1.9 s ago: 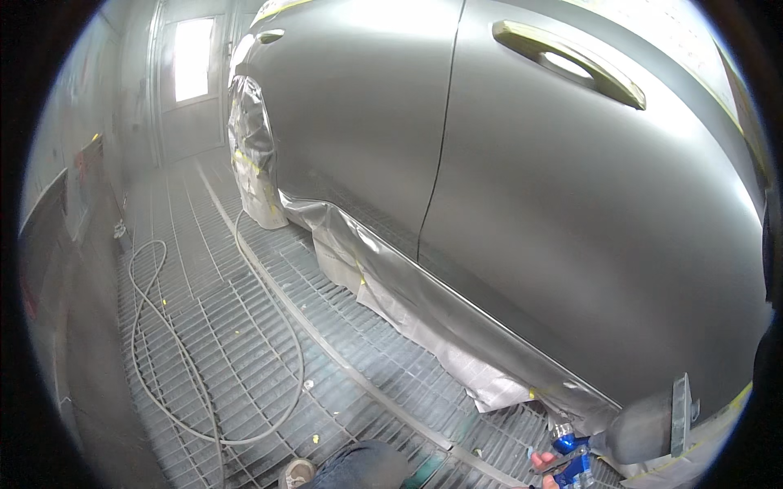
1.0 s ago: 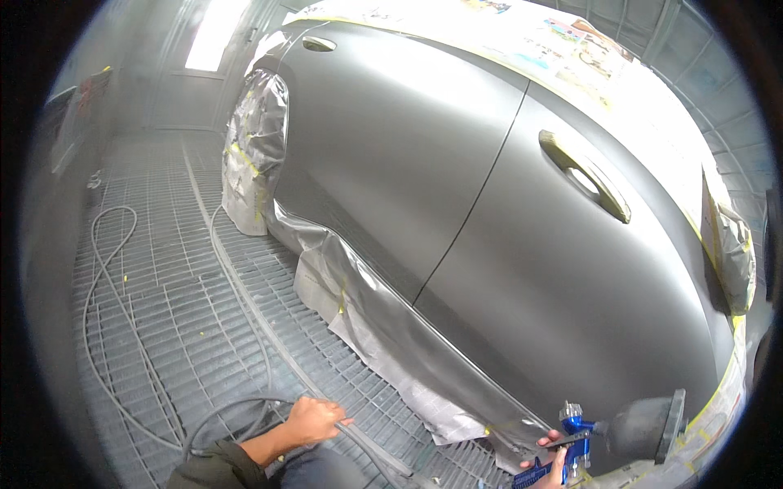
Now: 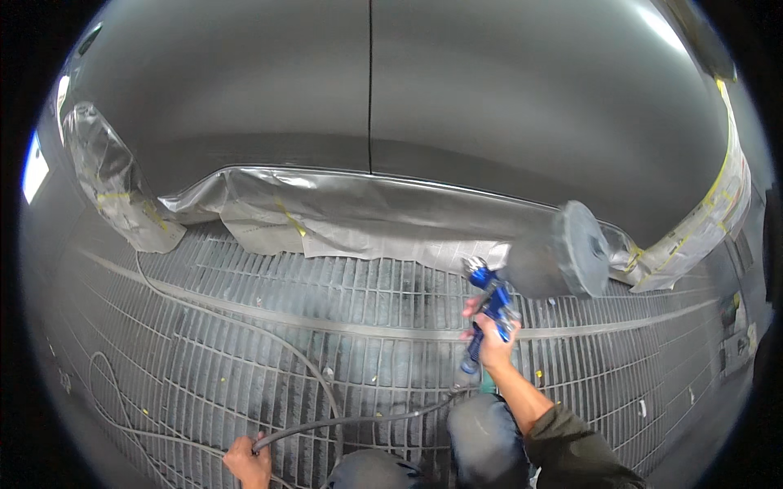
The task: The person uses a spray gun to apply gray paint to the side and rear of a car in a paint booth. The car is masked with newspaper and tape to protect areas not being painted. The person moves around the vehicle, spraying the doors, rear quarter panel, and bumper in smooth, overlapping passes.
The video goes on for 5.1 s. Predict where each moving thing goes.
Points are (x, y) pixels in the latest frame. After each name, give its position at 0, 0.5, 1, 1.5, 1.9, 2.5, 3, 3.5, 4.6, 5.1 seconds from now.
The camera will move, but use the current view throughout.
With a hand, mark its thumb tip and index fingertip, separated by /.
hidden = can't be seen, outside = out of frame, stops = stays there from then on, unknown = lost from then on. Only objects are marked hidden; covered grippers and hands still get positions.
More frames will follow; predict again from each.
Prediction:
blue spray gun with gray cup: (495, 289) (490, 257) (606, 280) (651, 290) (658, 284) (604, 262) (470, 209) (609, 225) (679, 251) (621, 189)
long gray air hose: (262, 444) (280, 439) (381, 404) (539, 368) (549, 366) (437, 394) (316, 440) (438, 413) (564, 362) (413, 403)
left hand: (260, 436)/(253, 451) (276, 430)/(268, 446) (385, 408)/(371, 408) (546, 373)/(533, 374) (555, 371)/(545, 369) (445, 400)/(431, 403) (322, 442)/(311, 450) (443, 415)/(433, 425) (568, 371)/(558, 375) (419, 410)/(405, 423)
right hand: (482, 316)/(479, 299) (475, 281)/(473, 273) (592, 296)/(589, 292) (641, 297)/(639, 297) (650, 291)/(649, 290) (593, 273)/(586, 278) (463, 237)/(461, 210) (597, 243)/(593, 250) (671, 259)/(670, 262) (610, 209)/(610, 213)

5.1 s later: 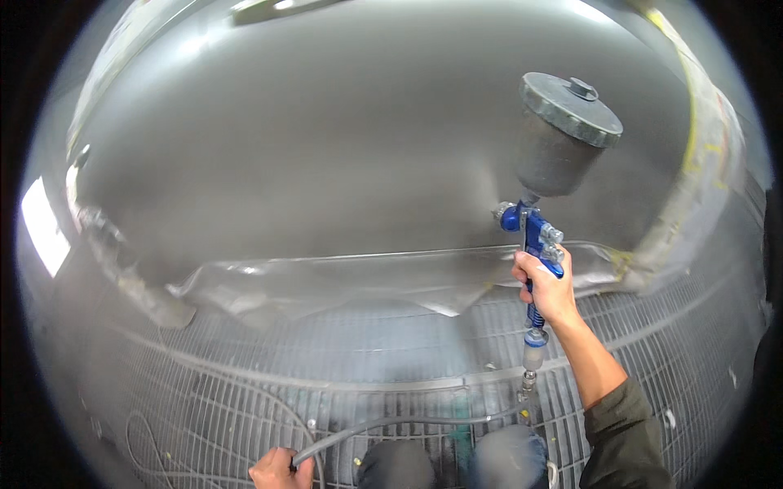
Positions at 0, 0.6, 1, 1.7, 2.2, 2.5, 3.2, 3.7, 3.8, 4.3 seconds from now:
blue spray gun with gray cup: (532, 221) (307, 196) (558, 180) (696, 214) (669, 192) (578, 152) (240, 115) (541, 72) (609, 95) (706, 154)
long gray air hose: (300, 457) (234, 459) (322, 456) (529, 426) (440, 430) (305, 450) (196, 445) (296, 447) (346, 447) (528, 422)
left hand: (307, 463)/(291, 470) (237, 465)/(227, 470) (330, 459)/(317, 461) (541, 428)/(524, 434) (450, 435)/(430, 444) (310, 455)/(293, 463) (198, 447)/(189, 459) (303, 451)/(289, 458) (356, 451)/(339, 456) (542, 423)/(521, 430)
right hand: (516, 253)/(521, 256) (308, 231)/(322, 235) (548, 212)/(552, 220) (689, 228)/(688, 232) (659, 208)/(658, 212) (567, 182)/(568, 185) (237, 148)/(259, 137) (535, 108)/(544, 118) (603, 125)/(610, 137) (700, 170)/(701, 177)

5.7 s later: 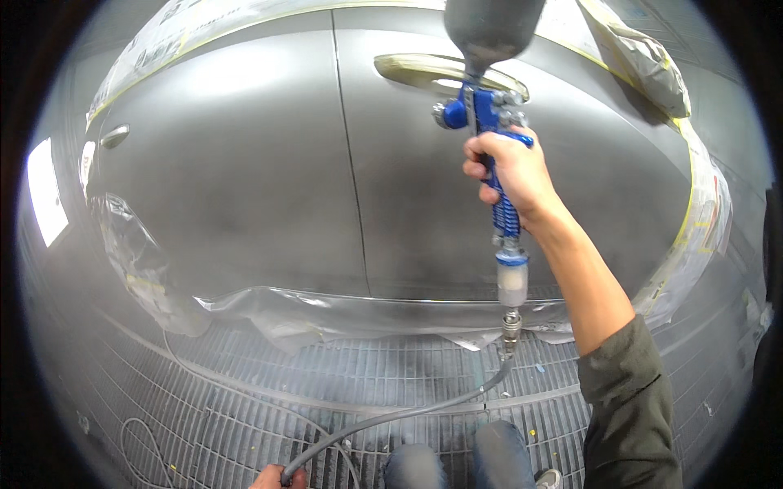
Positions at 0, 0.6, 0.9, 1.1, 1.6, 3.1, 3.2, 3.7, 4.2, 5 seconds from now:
blue spray gun with gray cup: (483, 110) (596, 101) (669, 149) (692, 172) (716, 214) (727, 274) (733, 265) (727, 177) outside (677, 121)
long gray air hose: (290, 471) (367, 461) (445, 449) (489, 438) (579, 412) (480, 451) (483, 462) outside (52, 344) (360, 422)
left hand: (296, 474)/(288, 481) (373, 465)/(360, 470) (451, 453)/(438, 459) (495, 446)/(481, 449) (582, 419)/(565, 428) (485, 441)/(473, 459) (489, 449)/(476, 471) outside unknown
right hand: (476, 142)/(478, 152) (593, 126)/(590, 136) (664, 169)/(661, 178) (686, 189)/(683, 196) (711, 225)/(709, 228) (728, 284)/(711, 276) (741, 276)/(721, 272) (728, 187)/(716, 188) outside (678, 130)/(681, 137)

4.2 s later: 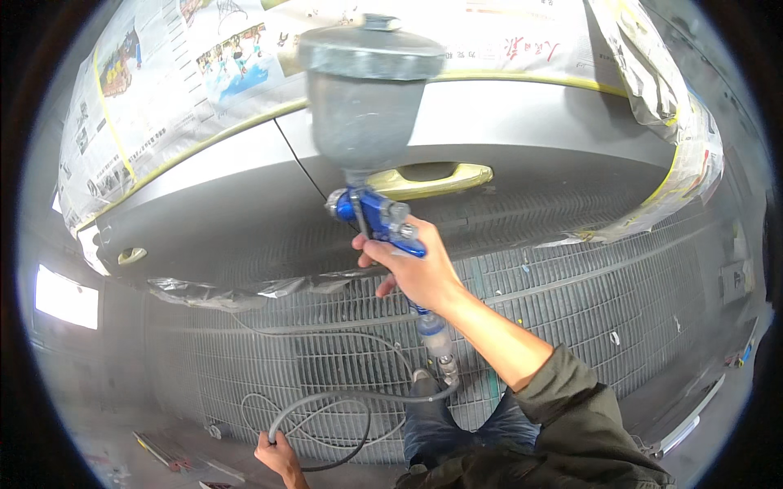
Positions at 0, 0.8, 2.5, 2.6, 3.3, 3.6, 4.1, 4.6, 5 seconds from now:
blue spray gun with gray cup: (371, 210) (633, 201) (450, 112) (474, 110) (670, 222) (661, 226) (644, 191) (692, 172) (716, 180)
long gray air hose: (274, 429) (407, 389) (291, 401) (298, 399) (414, 389) (375, 385) (413, 374) (500, 352) (540, 345)
left hand: (275, 434)/(274, 444) (401, 392)/(395, 404) (291, 401)/(287, 413) (299, 398)/(293, 408) (412, 392)/(404, 403) (385, 389)/(372, 398) (418, 400)/(400, 408) (512, 358)/(492, 374) (549, 345)/(537, 347)
right hand: (371, 244)/(368, 235) (623, 220)/(624, 224) (454, 156)/(450, 116) (478, 153)/(473, 114) (662, 235)/(661, 212) (651, 239)/(641, 222) (638, 204)/(637, 201) (688, 183)/(684, 179) (709, 189)/(707, 188)

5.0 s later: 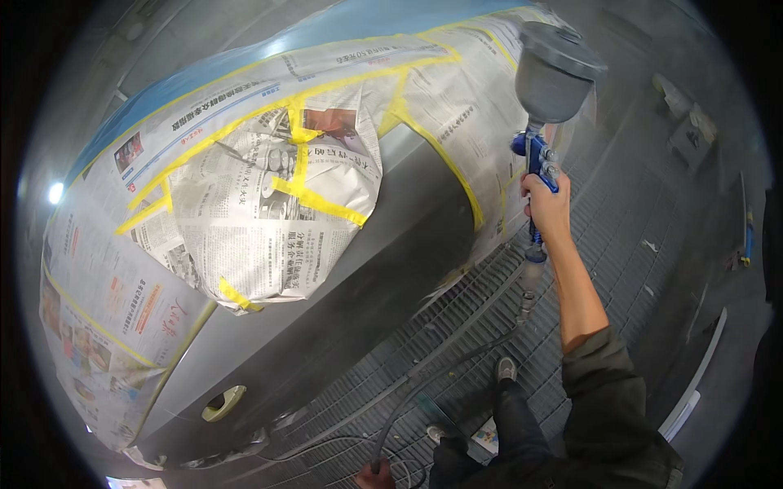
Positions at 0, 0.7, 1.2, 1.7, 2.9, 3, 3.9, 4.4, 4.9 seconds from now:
blue spray gun with gray cup: (537, 149) (383, 343) (456, 266) (541, 191) (570, 292) (572, 276) (534, 80) (571, 221) (517, 271)
long gray air hose: (376, 461) outside outside (407, 464) (505, 435) (515, 423) (517, 434) (517, 395) (508, 362)
left hand: (383, 460)/(377, 461) outside (372, 485)/outside (411, 466)/(406, 477) (504, 434)/(502, 441) (513, 422)/(512, 430) (522, 436)/(529, 444) (513, 391)/(520, 400) (504, 328)/(497, 332)
right hand: (526, 182)/(523, 181) (390, 371)/(386, 365) (458, 297)/(455, 295) (537, 222)/(533, 204) (573, 317)/(561, 303) (575, 302)/(564, 289) (545, 107)/(524, 98) (571, 245)/(562, 231) (516, 287)/(512, 278)

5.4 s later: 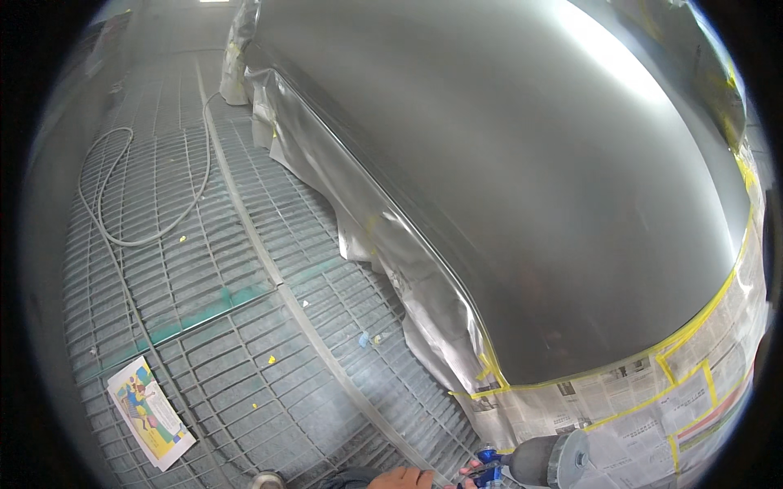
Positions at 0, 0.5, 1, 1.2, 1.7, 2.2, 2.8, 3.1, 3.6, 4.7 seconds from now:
blue spray gun with gray cup: (502, 463) (518, 479) (504, 482) (499, 477) (500, 477) (508, 475) (506, 486) (599, 481) hidden hidden
long gray air hose: (355, 484) outside outside outside outside outside outside outside hidden hidden
left hand: outside/(424, 481) outside/(443, 473) (435, 483)/(432, 468) (436, 481)/(430, 469) (439, 483)/(437, 472) (435, 486)/(434, 471) outside/(405, 475) outside unknown
right hand: (473, 472)/(484, 464) (483, 486)/(491, 479) outside/(489, 486) outside/(487, 478) (473, 487)/(492, 472) (481, 488)/(502, 469) outside/(486, 486) outside unknown

